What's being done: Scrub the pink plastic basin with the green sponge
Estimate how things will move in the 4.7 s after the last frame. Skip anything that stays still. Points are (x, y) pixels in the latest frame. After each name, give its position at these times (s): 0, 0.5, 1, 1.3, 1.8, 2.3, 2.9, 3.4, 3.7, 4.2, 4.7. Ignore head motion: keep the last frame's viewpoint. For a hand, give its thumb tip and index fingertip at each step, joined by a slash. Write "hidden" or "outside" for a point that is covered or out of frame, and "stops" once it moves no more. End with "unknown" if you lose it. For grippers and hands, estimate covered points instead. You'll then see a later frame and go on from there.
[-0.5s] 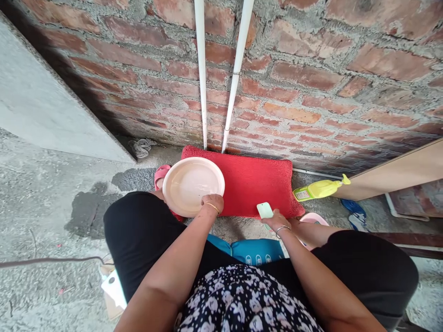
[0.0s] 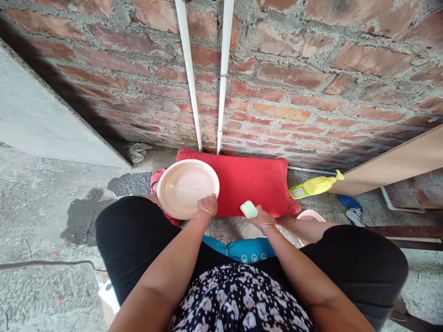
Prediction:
light green sponge scrubber: (248, 210) (240, 208) (279, 203) (268, 197) (266, 199) (284, 206) (285, 209) (288, 206) (290, 205) (291, 201) (291, 191)
right hand: (247, 221)/(256, 212) (242, 219)/(249, 208) (275, 211)/(285, 206) (266, 204)/(276, 200) (264, 206)/(273, 200) (277, 208)/(288, 205) (278, 208)/(291, 206) unknown

